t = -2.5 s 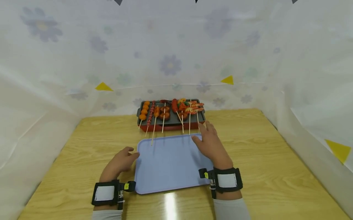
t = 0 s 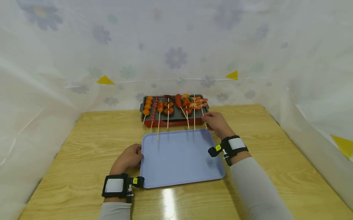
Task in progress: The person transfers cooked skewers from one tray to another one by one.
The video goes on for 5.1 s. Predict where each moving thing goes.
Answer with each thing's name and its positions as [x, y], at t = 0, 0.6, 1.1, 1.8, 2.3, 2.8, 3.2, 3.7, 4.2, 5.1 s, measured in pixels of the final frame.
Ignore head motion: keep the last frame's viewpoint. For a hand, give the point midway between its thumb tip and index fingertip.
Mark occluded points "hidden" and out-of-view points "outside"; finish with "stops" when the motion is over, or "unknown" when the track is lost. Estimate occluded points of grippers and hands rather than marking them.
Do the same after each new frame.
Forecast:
shrimp skewer: [201, 106] [201, 105] [206, 102] [207, 104] [205, 105] [207, 106] [207, 109] [205, 118] [207, 118] [204, 129]
right hand: [205, 116] [203, 118] [209, 119] [211, 121] [209, 124] [211, 126] [211, 129] [210, 137] [211, 138] [215, 147]

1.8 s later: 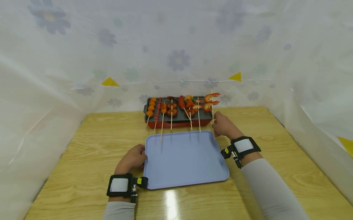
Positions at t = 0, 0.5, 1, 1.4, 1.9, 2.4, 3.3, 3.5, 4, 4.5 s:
shrimp skewer: [210, 105] [208, 107] [210, 108] [211, 111] [209, 119] [210, 119] [208, 130] [209, 131] [210, 136] [209, 141]
right hand: [214, 122] [212, 126] [214, 127] [214, 131] [214, 138] [214, 139] [218, 149] [219, 149] [221, 154] [220, 158]

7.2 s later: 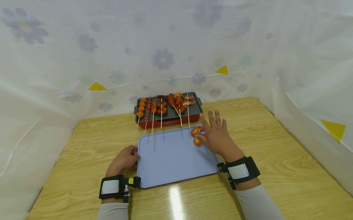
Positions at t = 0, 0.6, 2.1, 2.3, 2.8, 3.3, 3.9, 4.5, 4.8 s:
right hand: [201, 126] [197, 125] [192, 113] [194, 114] [195, 115] [195, 123] [196, 127] [196, 126] [194, 124]

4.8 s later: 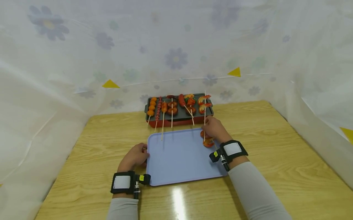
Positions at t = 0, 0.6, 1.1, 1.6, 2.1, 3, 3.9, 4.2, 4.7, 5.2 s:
shrimp skewer: [204, 107] [204, 108] [205, 106] [206, 105] [207, 105] [210, 110] [210, 114] [209, 119] [206, 127] [204, 134]
right hand: [205, 125] [206, 125] [206, 124] [208, 124] [209, 124] [212, 130] [214, 136] [215, 138] [214, 147] [213, 154]

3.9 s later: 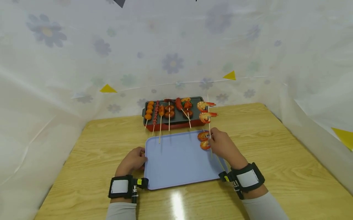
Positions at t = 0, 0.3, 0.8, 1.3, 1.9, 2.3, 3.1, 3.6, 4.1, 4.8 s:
shrimp skewer: [207, 116] [206, 122] [203, 129] [201, 137] [200, 143] stops
right hand: [211, 138] [212, 140] [212, 149] [210, 156] [210, 162] [210, 162] [203, 143] [202, 141] [202, 140] [201, 137]

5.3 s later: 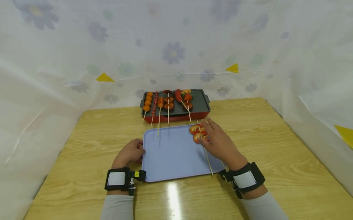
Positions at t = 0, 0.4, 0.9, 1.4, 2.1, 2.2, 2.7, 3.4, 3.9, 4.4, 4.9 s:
right hand: [202, 130] [197, 127] [194, 117] [192, 114] [190, 112] [190, 112] [191, 113] [192, 113] [192, 116] stops

